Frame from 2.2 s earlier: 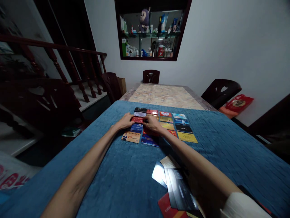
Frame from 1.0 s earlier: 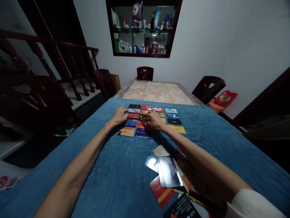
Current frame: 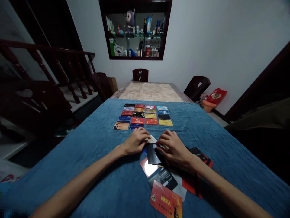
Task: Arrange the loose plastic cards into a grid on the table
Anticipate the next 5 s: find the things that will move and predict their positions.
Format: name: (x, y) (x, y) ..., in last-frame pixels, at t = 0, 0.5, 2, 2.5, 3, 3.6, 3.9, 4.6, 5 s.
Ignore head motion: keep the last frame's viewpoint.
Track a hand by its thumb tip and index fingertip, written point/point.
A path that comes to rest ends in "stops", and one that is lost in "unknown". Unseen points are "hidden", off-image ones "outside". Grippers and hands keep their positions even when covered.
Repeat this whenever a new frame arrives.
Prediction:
dark navy card: (152, 154) (153, 156) (154, 144) (155, 143) (155, 142) (156, 142) (156, 141) (157, 139) (157, 131)
left hand: (147, 141)/(152, 141) (147, 154)/(158, 150) (147, 146)/(151, 148) (146, 145)/(153, 139) (145, 144)/(151, 136) (146, 143)/(151, 135) (145, 143)/(150, 132) (147, 143)/(153, 131) (146, 134)/(151, 124)
right hand: (156, 147)/(156, 147) (156, 159)/(155, 153) (164, 149)/(160, 151) (165, 146)/(159, 143) (163, 146)/(159, 138) (161, 145)/(158, 136) (161, 145)/(157, 135) (162, 143)/(159, 133) (161, 135)/(157, 125)

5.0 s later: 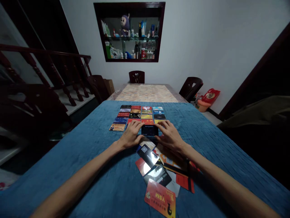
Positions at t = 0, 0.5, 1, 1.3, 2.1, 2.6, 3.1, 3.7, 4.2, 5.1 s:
left hand: (142, 135)/(146, 124) (141, 130)/(143, 125) (142, 132)/(143, 128) (142, 131)/(143, 129) (142, 131)/(146, 130) (147, 132)/(149, 130) (161, 142)/(161, 140) (170, 145)/(164, 140) (169, 145)/(163, 140) (163, 134)/(162, 139)
right hand: (156, 135)/(152, 125) (153, 130)/(151, 124) (152, 132)/(151, 128) (152, 131)/(151, 128) (154, 130)/(151, 128) (163, 132)/(159, 131) (170, 137)/(162, 135) (170, 139)/(163, 136) (175, 143)/(165, 139) (170, 137)/(168, 138)

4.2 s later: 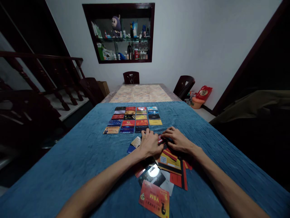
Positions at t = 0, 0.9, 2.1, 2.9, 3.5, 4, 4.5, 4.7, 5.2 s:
dark red VIP card: (161, 140) (160, 137) (158, 133) (159, 129) (159, 130) (158, 125) (158, 128) stops
left hand: (163, 144)/(157, 140) (157, 134)/(156, 139) (149, 131)/(156, 130) (152, 133)/(157, 125) (153, 135)/(157, 128) (153, 129)/(154, 126) (153, 131)/(152, 129) stops
right hand: (169, 142)/(160, 139) (164, 136)/(162, 138) (164, 137)/(161, 129) (165, 134)/(162, 125) (165, 134)/(161, 125) (162, 128)/(160, 122) (161, 131)/(160, 126) stops

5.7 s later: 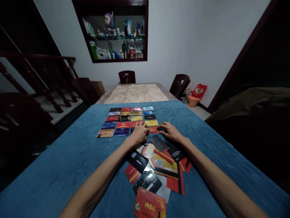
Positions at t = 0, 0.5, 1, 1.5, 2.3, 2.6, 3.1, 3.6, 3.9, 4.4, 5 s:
black card with ring emblem: (159, 144) (159, 144) (159, 144) (160, 145) (160, 146) (160, 147) (160, 146) (160, 140) (160, 138) stops
left hand: (148, 133)/(148, 135) (149, 131)/(150, 132) (148, 140)/(158, 137) (148, 146)/(160, 143) (148, 145)/(161, 144) (149, 145)/(161, 145) (148, 143)/(159, 145) (148, 138)/(158, 139) (152, 137)/(159, 138) (151, 137)/(160, 135) (151, 137)/(161, 134)
right hand: (158, 131)/(157, 129) (159, 130)/(157, 128) (159, 133)/(157, 130) (161, 145)/(160, 141) (159, 156)/(159, 147) (159, 158)/(158, 146) (161, 152)/(158, 145) (167, 141)/(162, 139) (168, 139)/(165, 138) (167, 140)/(163, 136) (168, 139)/(163, 134)

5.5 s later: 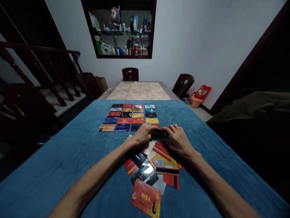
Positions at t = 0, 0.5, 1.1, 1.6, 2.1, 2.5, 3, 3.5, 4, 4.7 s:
black card with ring emblem: (159, 134) (159, 133) (163, 126) (164, 114) (162, 106) stops
left hand: (151, 133)/(159, 132) (150, 133)/(159, 130) (154, 129)/(160, 123) (158, 121)/(160, 114) (158, 111)/(159, 106) (158, 109)/(158, 105) (157, 108)/(157, 105) (157, 108)/(158, 107) (157, 108)/(159, 108) (162, 115)/(164, 114)
right hand: (166, 137)/(161, 130) (165, 137)/(161, 128) (170, 130)/(165, 122) (168, 120)/(163, 112) (166, 111)/(163, 105) (165, 109)/(162, 105) (164, 108)/(161, 105) (164, 108)/(161, 106) (163, 108)/(161, 107) (168, 112)/(167, 113)

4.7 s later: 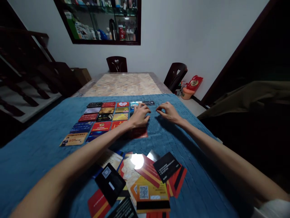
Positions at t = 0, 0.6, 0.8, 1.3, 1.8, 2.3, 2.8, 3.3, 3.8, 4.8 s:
black card with white text: (167, 167) (167, 167) (164, 166) (164, 165) (165, 163) (168, 154) (163, 143) (158, 140) (160, 141) (162, 142)
left hand: (149, 116)/(152, 114) (154, 153)/(158, 151) (156, 158)/(158, 158) (157, 161)/(160, 161) (160, 178)/(164, 163) (157, 155)/(159, 156) (156, 151)/(161, 150) (155, 149)/(159, 147) (151, 145)/(154, 133) (152, 146)/(157, 135)
right hand: (157, 111)/(156, 112) (163, 151)/(161, 150) (167, 171)/(160, 157) (170, 177)/(161, 160) (168, 171)/(163, 159) (167, 166)/(163, 149) (165, 155)/(160, 152) (169, 149)/(166, 149) (176, 146)/(171, 144) (170, 150)/(165, 137)

